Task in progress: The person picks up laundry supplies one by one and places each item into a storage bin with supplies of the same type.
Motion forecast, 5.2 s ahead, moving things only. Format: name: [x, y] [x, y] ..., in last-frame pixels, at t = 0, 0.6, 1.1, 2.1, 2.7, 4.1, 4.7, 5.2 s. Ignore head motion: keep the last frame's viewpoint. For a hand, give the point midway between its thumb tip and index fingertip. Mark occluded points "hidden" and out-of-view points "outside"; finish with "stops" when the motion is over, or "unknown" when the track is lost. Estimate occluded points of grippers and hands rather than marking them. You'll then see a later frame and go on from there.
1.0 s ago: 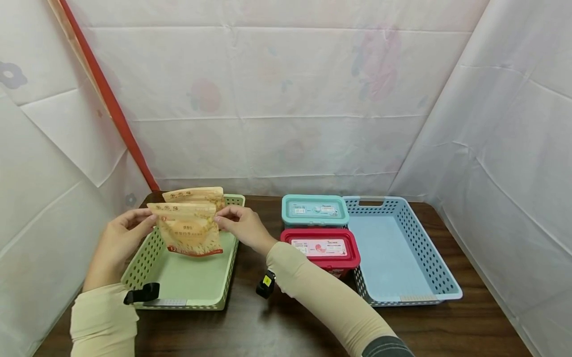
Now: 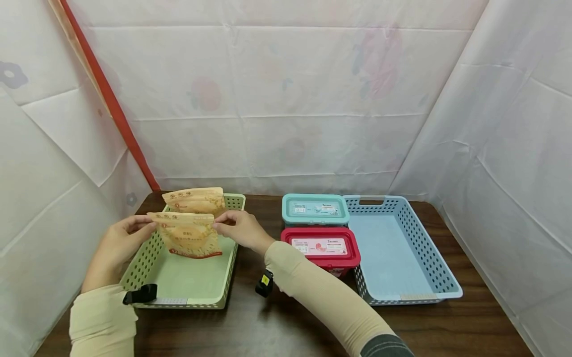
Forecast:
left hand: [146, 223] [146, 226] [146, 225] [140, 218] [135, 211] [186, 218] [216, 224] [248, 231]
right hand: [203, 227] [200, 229] [199, 230] [201, 227] [208, 220] [290, 222] [314, 226] [330, 228]

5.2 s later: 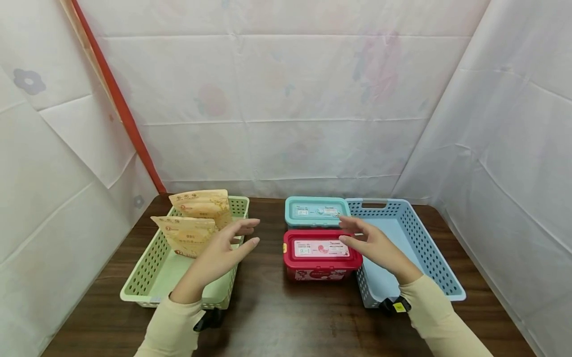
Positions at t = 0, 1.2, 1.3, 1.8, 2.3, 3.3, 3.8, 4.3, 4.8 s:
left hand: [251, 231] [274, 236] [275, 237] [278, 238] [281, 241] [281, 241] [281, 241] [278, 241] [273, 242]
right hand: [332, 229] [351, 237] [350, 238] [349, 240] [348, 242] [347, 242] [346, 243] [344, 243] [339, 244]

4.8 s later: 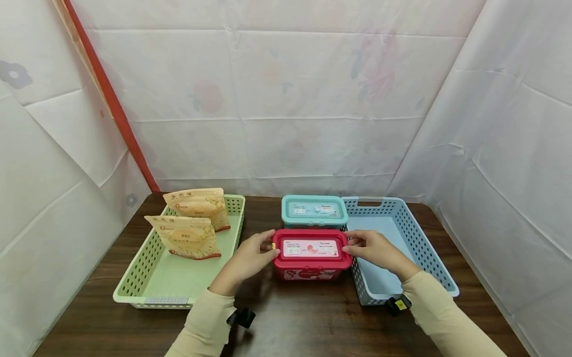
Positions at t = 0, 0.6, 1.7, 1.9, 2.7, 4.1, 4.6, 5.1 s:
red laundry pod box: [311, 254] [301, 254] [295, 255] [295, 255] [295, 255] [295, 255] [299, 248] [301, 238]
left hand: [270, 241] [259, 241] [252, 245] [252, 246] [254, 246] [253, 245] [255, 238] [254, 228]
right hand: [335, 242] [326, 243] [320, 243] [320, 243] [320, 247] [321, 245] [325, 239] [330, 229]

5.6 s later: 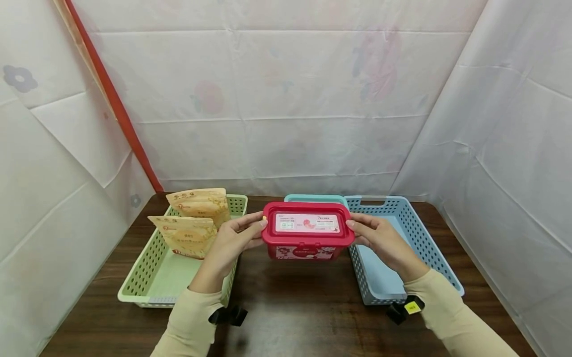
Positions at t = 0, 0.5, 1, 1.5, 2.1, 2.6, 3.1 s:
red laundry pod box: [307, 229] [314, 228] [327, 225] [346, 222] [369, 220] [383, 220] [393, 219]
left hand: [257, 219] [263, 218] [278, 216] [298, 211] [324, 209] [335, 208] [346, 208]
right hand: [339, 219] [345, 217] [359, 215] [379, 213] [404, 214] [417, 215] unknown

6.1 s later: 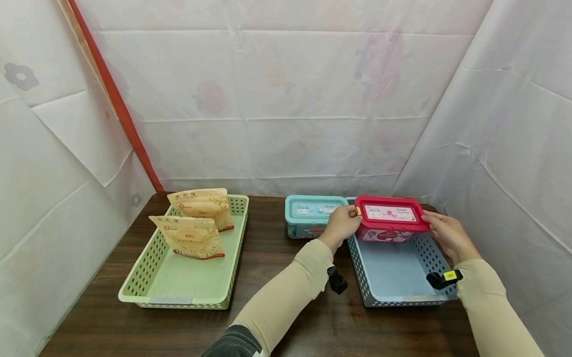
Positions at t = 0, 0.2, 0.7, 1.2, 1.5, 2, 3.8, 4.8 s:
left hand: [353, 211] [355, 212] [355, 215] [355, 216] [356, 217] [357, 225] [360, 217] [354, 211]

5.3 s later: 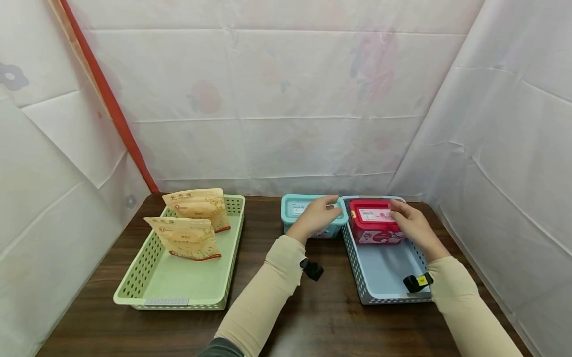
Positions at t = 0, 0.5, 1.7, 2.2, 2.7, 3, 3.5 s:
left hand: [334, 202] [312, 194] [282, 192] [277, 197] [277, 205] [278, 207] [272, 209]
right hand: [385, 205] [360, 205] [337, 204] [333, 207] stops

